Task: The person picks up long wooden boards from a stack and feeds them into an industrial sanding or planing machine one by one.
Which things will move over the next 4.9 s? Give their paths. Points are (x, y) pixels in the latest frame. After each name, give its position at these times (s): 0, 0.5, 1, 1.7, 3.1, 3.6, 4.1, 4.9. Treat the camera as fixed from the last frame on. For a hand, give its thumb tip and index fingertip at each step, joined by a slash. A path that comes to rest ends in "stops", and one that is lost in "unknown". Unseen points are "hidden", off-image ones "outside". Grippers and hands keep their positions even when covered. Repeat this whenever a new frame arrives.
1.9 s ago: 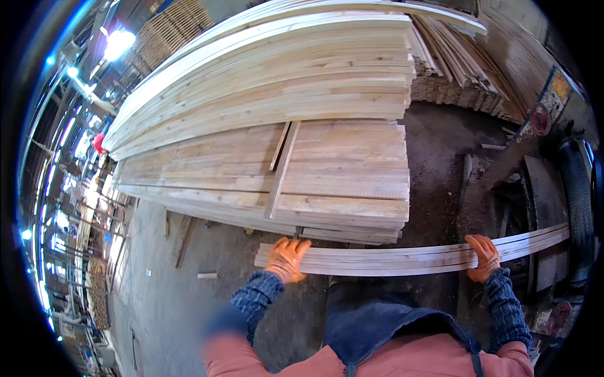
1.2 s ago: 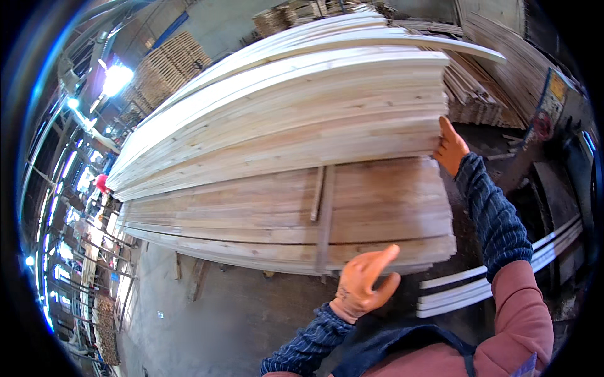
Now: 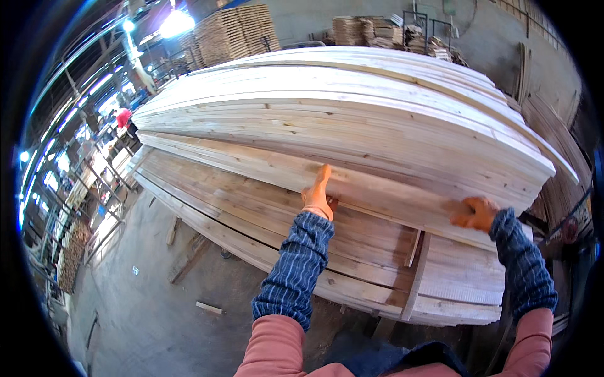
bundle of pale wooden boards: (307, 176) (284, 228) (309, 262) (477, 338) (511, 338) (504, 349) (512, 349) hidden
long thin wooden board: (344, 66) (344, 66) (344, 66) hidden hidden hidden hidden (402, 75)
left hand: (320, 167)/(321, 178) (383, 273)/(394, 263) (311, 276)/(312, 234) (300, 333)/(313, 302) (376, 352)/(379, 326) (402, 369)/(410, 336) (398, 364)/(408, 337) (370, 326)/(371, 305)
right hand: (453, 225)/(462, 209) (330, 254)/(324, 237) (461, 329)/(456, 287) (493, 348)/(500, 319) (486, 348)/(495, 320) (482, 361)/(481, 335) (518, 318)/(522, 300) (542, 157)/(541, 139)

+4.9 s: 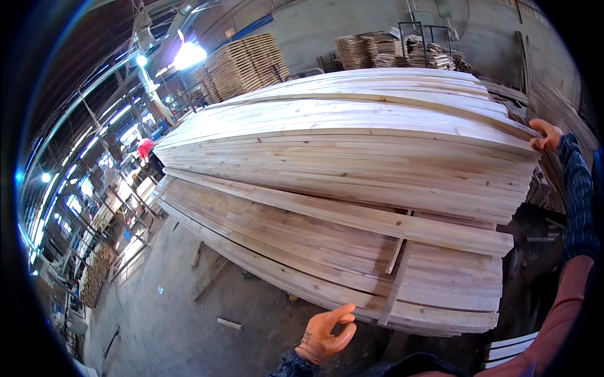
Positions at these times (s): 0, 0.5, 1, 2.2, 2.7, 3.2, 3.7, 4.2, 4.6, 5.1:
long thin wooden board: (363, 97) (332, 119) (316, 162) hidden hidden hidden hidden hidden hidden hidden
bundle of pale wooden boards: (326, 209) (326, 209) (326, 209) (315, 216) (294, 249) (414, 294) (498, 344) (496, 350) (497, 353) (466, 356)
left hand: (351, 327)/(351, 306) (348, 124)/(352, 126) (348, 174)/(320, 172) (313, 211)/(318, 212) (394, 319)/(404, 310) (314, 282)/(330, 251) (318, 323)/(316, 312) (416, 366)/(428, 340) (428, 374)/(444, 342) (390, 369)/(399, 340)
right hand: (534, 145)/(533, 126) (560, 220)/(566, 204) (537, 252)/(540, 224) (467, 233)/(466, 231) (376, 297)/(362, 261) (510, 337)/(508, 299) (514, 349)/(516, 319) (488, 358)/(491, 335) (496, 360)/(496, 337) (493, 358)/(498, 336)

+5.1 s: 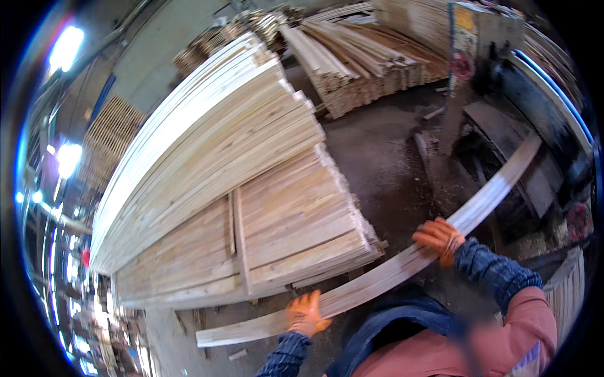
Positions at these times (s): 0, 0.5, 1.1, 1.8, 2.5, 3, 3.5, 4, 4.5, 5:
bundle of pale wooden boards: (387, 275) (382, 284) (428, 260) (430, 233) hidden hidden hidden hidden hidden hidden
bundle of pale wooden boards: hidden hidden (183, 153) (176, 162) (179, 192) (201, 265) (217, 282) (245, 277) (266, 266) (271, 275)
row of loose wooden boards: hidden hidden hidden (177, 183) (201, 196) (251, 207) stops
left hand: (329, 320)/(317, 293) (321, 328)/(304, 297) (360, 312)/(350, 285) (156, 207)/(165, 200) (138, 207)/(150, 201) (203, 256)/(210, 244) (196, 285)/(207, 276) (195, 289)/(206, 281) (192, 281)/(205, 268) (202, 279)/(205, 273)
right hand: (434, 256)/(417, 236) (441, 265)/(411, 246) (422, 222)/(412, 201) (283, 60)/(302, 59) (284, 72)/(266, 36) (187, 275)/(186, 257) (265, 275)/(241, 246) (313, 269)/(275, 239) (272, 282)/(254, 244) (256, 283)/(261, 246)

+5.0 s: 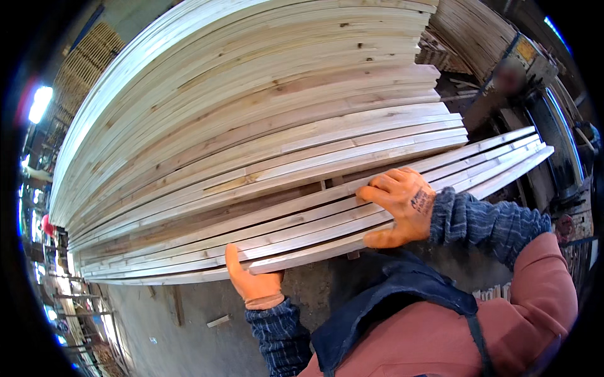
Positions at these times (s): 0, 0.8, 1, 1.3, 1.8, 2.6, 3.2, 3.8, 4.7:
bundle of pale wooden boards: (316, 231) (288, 235) (284, 236) (269, 234) (272, 245) (448, 225) (430, 229) (408, 249) (442, 234)
long thin wooden board: (311, 200) (258, 208) stops
left hand: (249, 242)/(246, 231) (237, 240)/(247, 225) (237, 238)/(248, 222) (242, 229)/(251, 217) (180, 272)/(192, 243) (278, 305)/(246, 302) (378, 254)/(385, 247) (375, 285)/(366, 257) (373, 287)/(365, 256)
right hand: (372, 242)/(367, 193) (379, 244)/(347, 193) (379, 239)/(340, 198) (381, 229)/(341, 190) (452, 220)/(419, 181) (480, 216)/(467, 197) (465, 224)/(446, 207) (500, 202)/(494, 181) (495, 210)/(486, 188)

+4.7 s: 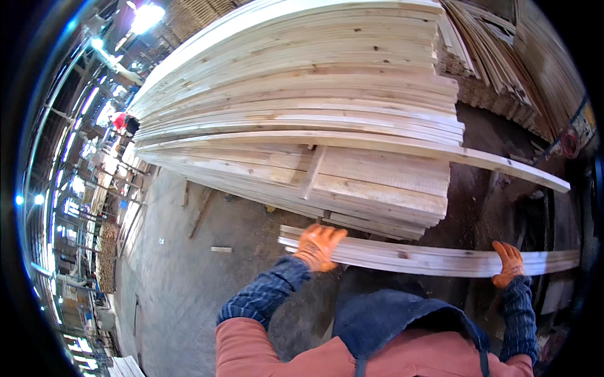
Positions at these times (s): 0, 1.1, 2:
bundle of pale wooden boards: (429, 261) (497, 268) (497, 268)
long thin wooden board: (354, 139) (256, 146) (318, 159)
left hand: (335, 264)/(344, 231) (250, 139)/(238, 147) (231, 131)/(240, 131)
right hand: (498, 271)/(500, 241) (515, 210)/(519, 197) (372, 149)/(373, 124)

